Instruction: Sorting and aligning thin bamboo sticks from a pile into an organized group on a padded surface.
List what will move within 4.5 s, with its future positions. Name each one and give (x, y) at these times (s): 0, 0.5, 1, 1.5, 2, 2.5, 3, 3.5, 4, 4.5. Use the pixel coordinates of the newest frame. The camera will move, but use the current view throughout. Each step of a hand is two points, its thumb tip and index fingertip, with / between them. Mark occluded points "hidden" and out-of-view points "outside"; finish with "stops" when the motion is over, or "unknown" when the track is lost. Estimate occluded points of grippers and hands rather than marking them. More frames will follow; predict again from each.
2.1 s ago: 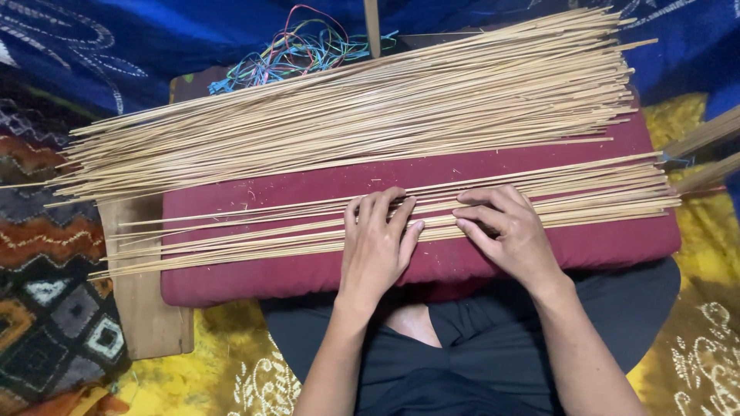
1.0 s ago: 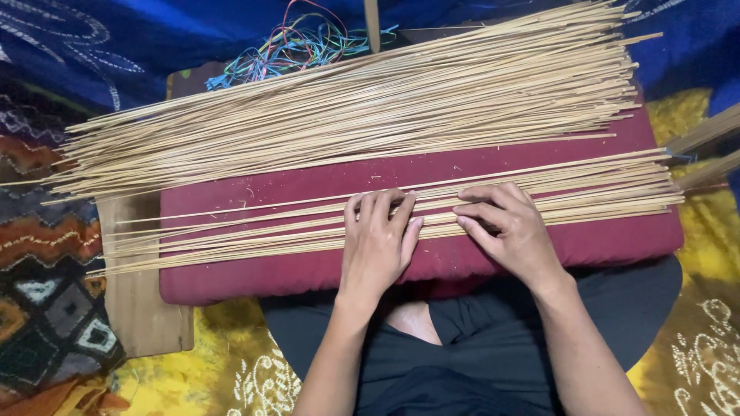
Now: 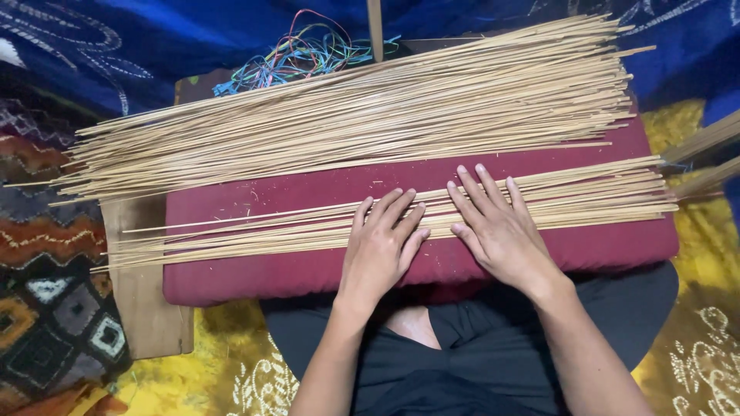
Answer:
thin bamboo stick: hidden hidden hidden hidden (293, 139) (263, 169) (256, 179) (261, 171) (259, 173) (267, 169)
left hand: (429, 231)/(425, 207) (423, 206)/(425, 187) (401, 133)/(404, 125) (402, 119)/(400, 123) (373, 137)/(389, 131) (446, 145)/(441, 141) (432, 157)/(423, 158) (434, 155)/(427, 155) (433, 160)/(429, 156) (416, 151)/(419, 149)
right hand: (455, 225)/(451, 188) (470, 209)/(463, 177) (486, 139)/(488, 126) (477, 108)/(476, 103) (508, 119)/(504, 117) (478, 130)/(474, 133) (479, 143)/(476, 141) (483, 140)/(477, 144) (489, 134)/(480, 138) (501, 128)/(495, 131)

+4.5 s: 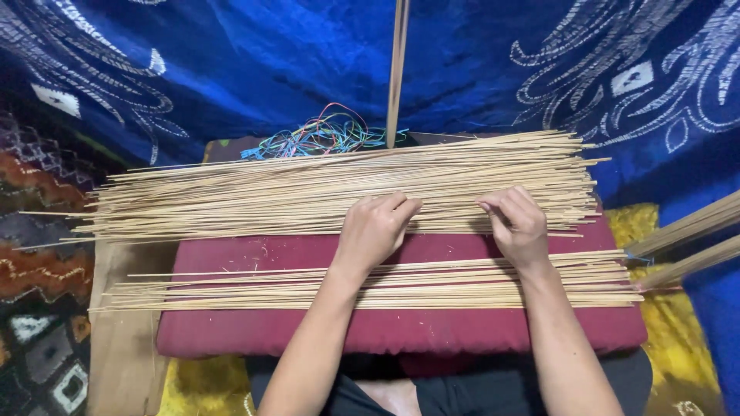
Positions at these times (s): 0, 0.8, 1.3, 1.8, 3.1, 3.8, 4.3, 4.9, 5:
thin bamboo stick: (283, 215) (278, 219) (291, 208) (281, 225) (318, 204) (313, 218) (318, 216) (325, 224) (325, 215)
right hand: (482, 200)/(477, 202) (459, 217)/(445, 212) (478, 205)/(462, 206) (467, 208)/(453, 208) (460, 207)/(452, 211) (456, 209)/(445, 209) (464, 206)/(453, 205) stops

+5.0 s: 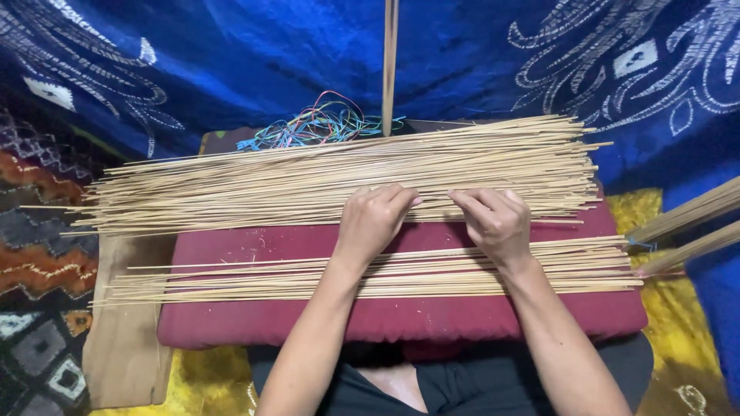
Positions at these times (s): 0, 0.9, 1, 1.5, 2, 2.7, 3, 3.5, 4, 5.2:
thin bamboo stick: (324, 208) (331, 209) (331, 205) (352, 208) (364, 205) (372, 207) (384, 200) (397, 202) (399, 194) (436, 200)
left hand: (413, 197)/(415, 198) (409, 197)/(417, 198) (412, 195)/(418, 199) (406, 203)/(412, 204) (411, 201)/(420, 202) (407, 201)/(412, 199) (404, 200)/(413, 202) (405, 206)/(411, 211) (395, 201)/(405, 200) (400, 199)/(409, 206)

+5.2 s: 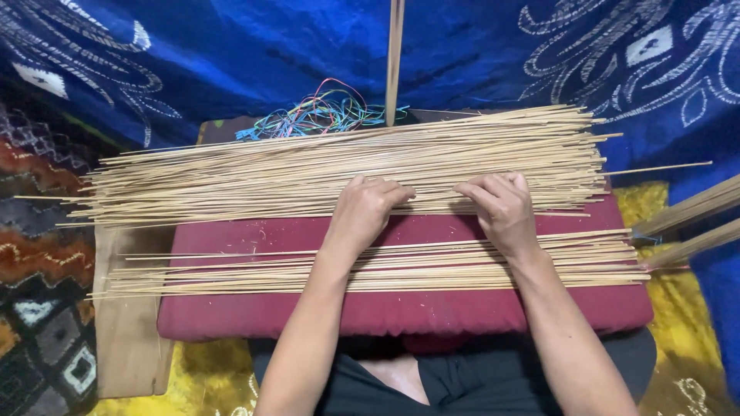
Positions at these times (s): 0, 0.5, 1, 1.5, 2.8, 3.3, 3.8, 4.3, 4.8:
thin bamboo stick: (437, 193) (467, 193) (471, 196) (483, 191) (502, 188) (511, 194) (518, 205) (523, 214) (529, 207)
right hand: (472, 190)/(456, 191) (468, 192)/(453, 190) (454, 198)/(443, 195) (462, 190)/(452, 192) (469, 189)/(456, 188) (455, 193)/(445, 191) (455, 195)/(443, 193) (457, 192)/(439, 187) (459, 194)/(445, 185)

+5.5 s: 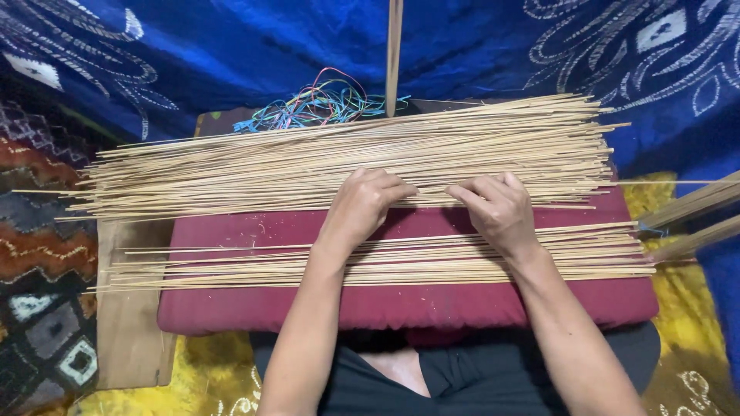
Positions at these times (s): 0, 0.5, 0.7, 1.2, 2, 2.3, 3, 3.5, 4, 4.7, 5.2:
thin bamboo stick: (532, 186) (539, 212) (542, 202) (544, 206) (548, 208) (550, 211) (554, 203) (548, 211) (545, 210) (526, 191) (335, 166)
left hand: (396, 191)/(413, 196) (382, 182)/(400, 175) (399, 192)/(414, 190) (394, 190)/(411, 187) (388, 190)/(401, 189) (385, 186)/(396, 184) (353, 171)/(375, 167) (357, 170)/(366, 167) (353, 166)/(355, 168) (397, 175)/(409, 173) (422, 178)/(428, 176)
right hand: (467, 186)/(450, 189) (466, 185)/(451, 179) (456, 191)/(447, 185) (459, 187)/(445, 184) (453, 192)/(439, 190) (446, 188)/(431, 187) (448, 176)/(433, 175) (418, 181)/(407, 178) (413, 172)/(397, 169) (437, 181)/(427, 172) (456, 182)/(447, 175)

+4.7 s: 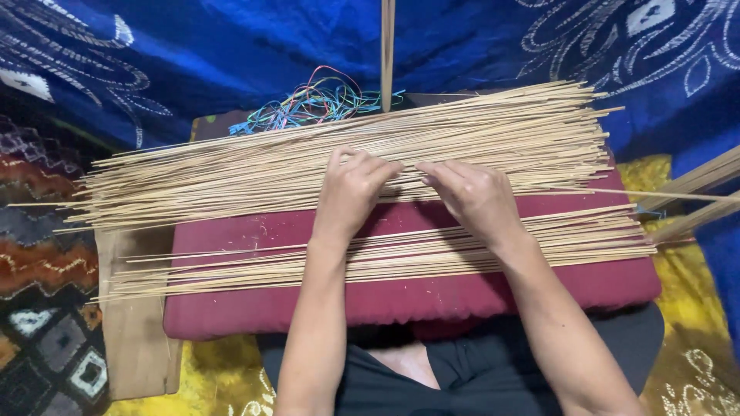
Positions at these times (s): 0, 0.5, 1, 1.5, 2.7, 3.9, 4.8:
thin bamboo stick: (520, 185) (329, 166) (290, 147) (272, 170) (270, 185) (280, 190) (280, 187)
left hand: (391, 173)/(403, 171) (416, 175)/(423, 173) (322, 149)/(323, 150) (385, 176)/(391, 174) (400, 184)/(407, 181) (395, 188)/(402, 188) (381, 182)/(387, 181)
right hand: (432, 178)/(421, 169) (450, 178)/(441, 172) (499, 160)/(496, 156) (467, 175)/(458, 174) (454, 178)/(453, 171) (448, 184)/(443, 183) (462, 178)/(457, 176)

